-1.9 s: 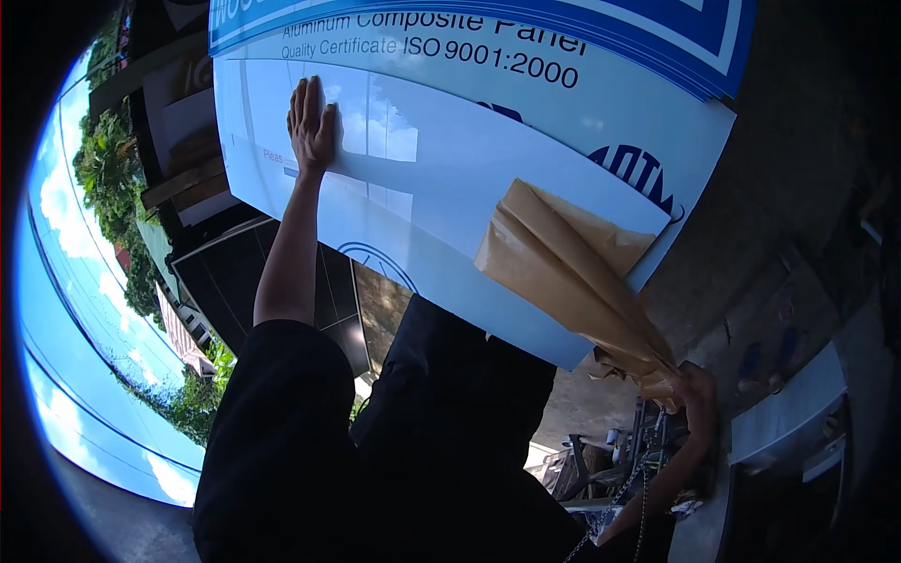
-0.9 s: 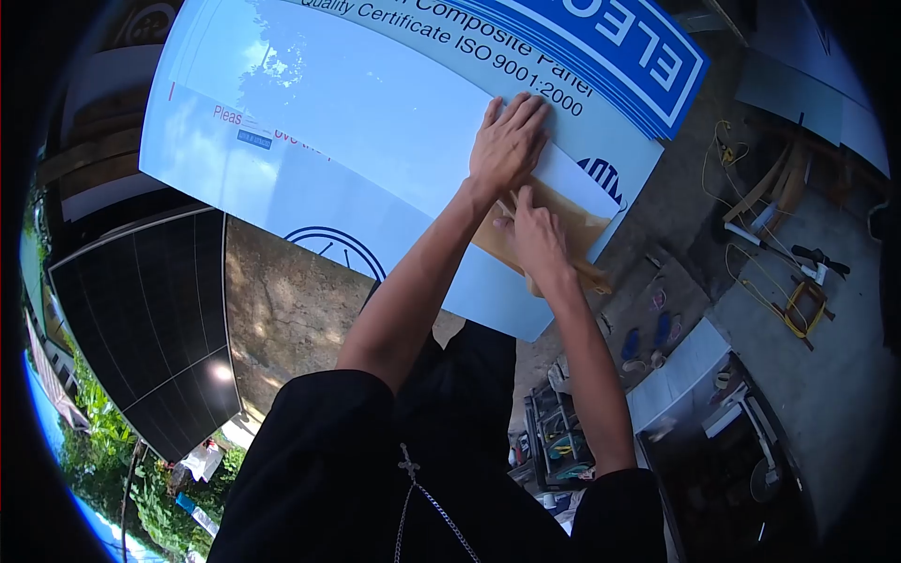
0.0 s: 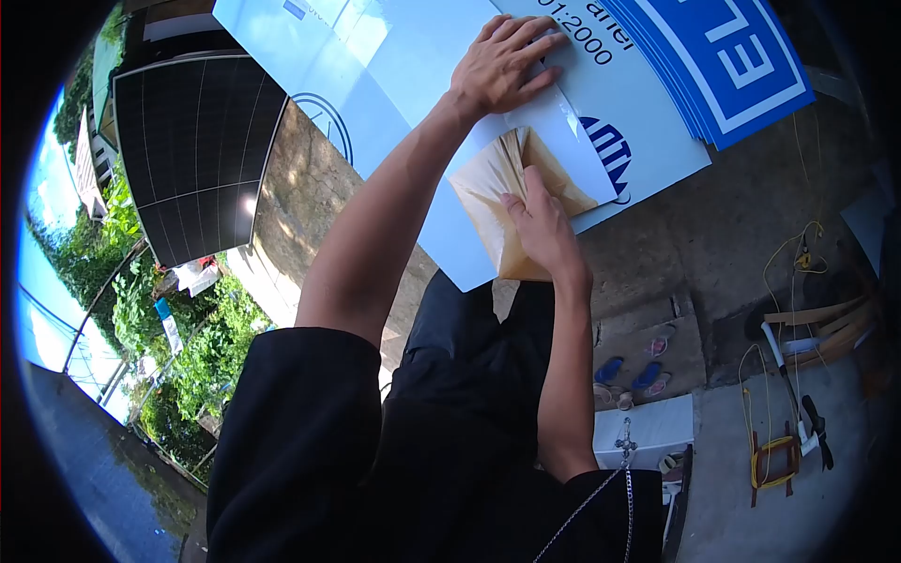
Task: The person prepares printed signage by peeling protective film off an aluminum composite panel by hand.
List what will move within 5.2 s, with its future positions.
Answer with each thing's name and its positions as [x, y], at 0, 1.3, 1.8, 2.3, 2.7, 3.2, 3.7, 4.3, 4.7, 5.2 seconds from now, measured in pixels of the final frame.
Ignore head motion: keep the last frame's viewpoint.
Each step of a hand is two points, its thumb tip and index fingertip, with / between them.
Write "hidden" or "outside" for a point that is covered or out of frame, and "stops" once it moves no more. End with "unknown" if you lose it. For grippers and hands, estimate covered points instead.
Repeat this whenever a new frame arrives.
large brown protective film sheet: [512, 197] [554, 296] [610, 346] [652, 302] [647, 310] [632, 297] [650, 304] [641, 231] [669, 205] [669, 194]
left hand: [554, 70]/[562, 40] [557, 70]/[561, 29] [556, 70]/[561, 30] [549, 64]/[554, 34] [551, 182]/[547, 148] [553, 202]/[561, 168] [545, 185]/[556, 158] [555, 204]/[568, 180] [554, 204]/[565, 177] [561, 225]/[577, 201]
right hand: [510, 193]/[525, 189] [588, 352]/[592, 353] [633, 402]/[629, 389] [644, 365]/[642, 349] [615, 351]/[619, 337] [605, 342]/[608, 328] [606, 342]/[607, 332] [596, 265]/[601, 251] [593, 219]/[594, 228] [592, 211]/[596, 211]

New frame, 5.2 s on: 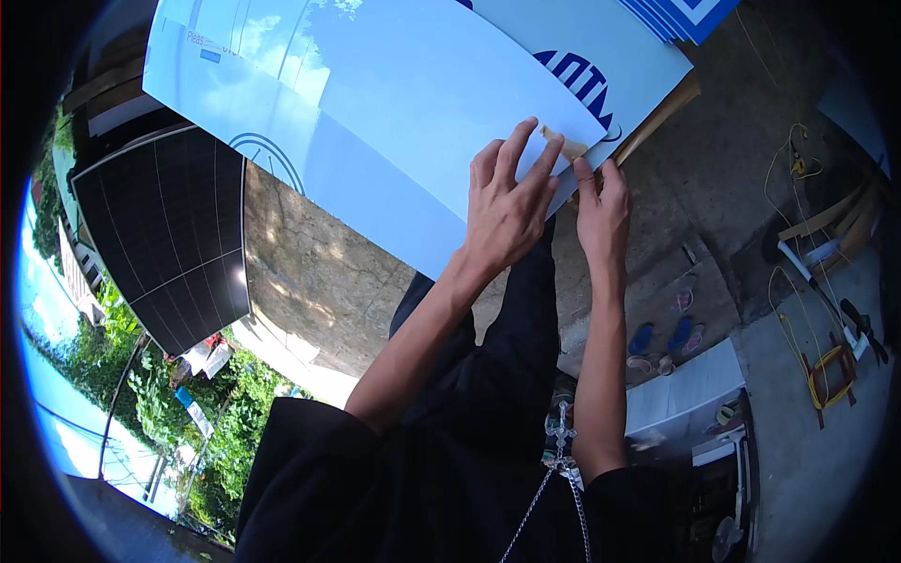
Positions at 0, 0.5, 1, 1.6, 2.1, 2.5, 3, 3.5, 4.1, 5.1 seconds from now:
large brown protective film sheet: [662, 113] [666, 111] [709, 133] [699, 149] [713, 205] [710, 132] [715, 142] [702, 182] [701, 237] [780, 442]
small brown film scrap: [567, 145] [568, 145] [556, 142] [565, 146] [573, 150] [580, 150] [585, 156] [589, 155] hidden hidden
left hand: [551, 183]/[562, 149] [553, 186]/[565, 146] [546, 205]/[550, 172] [514, 154]/[495, 113] [513, 153]/[496, 113] [514, 153]/[497, 113] [512, 154]/[496, 113] [511, 151]/[496, 111] [512, 152]/[497, 111] [736, 398]/[745, 381]
right hand: [583, 158]/[586, 160] [582, 156]/[580, 157] [563, 120]/[610, 142] [544, 128]/[605, 134] [590, 143]/[616, 160] [562, 141]/[585, 159] [574, 144]/[583, 156] [591, 164]/[591, 167] [641, 231]/[639, 234] [742, 483]/[758, 482]

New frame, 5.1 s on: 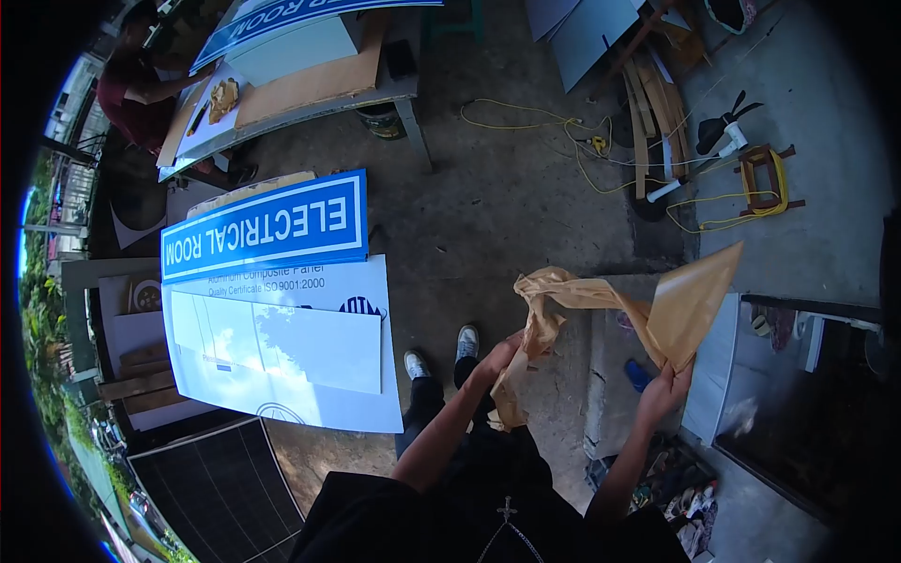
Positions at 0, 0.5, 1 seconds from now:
large brown protective film sheet: [641, 307] [513, 220] [511, 101]
left hand: [534, 343]/[545, 329] [524, 228]/[501, 210] [527, 103]/[535, 115]
right hand: [666, 359]/[686, 339] [521, 283]/[518, 244] [514, 129]/[513, 84]

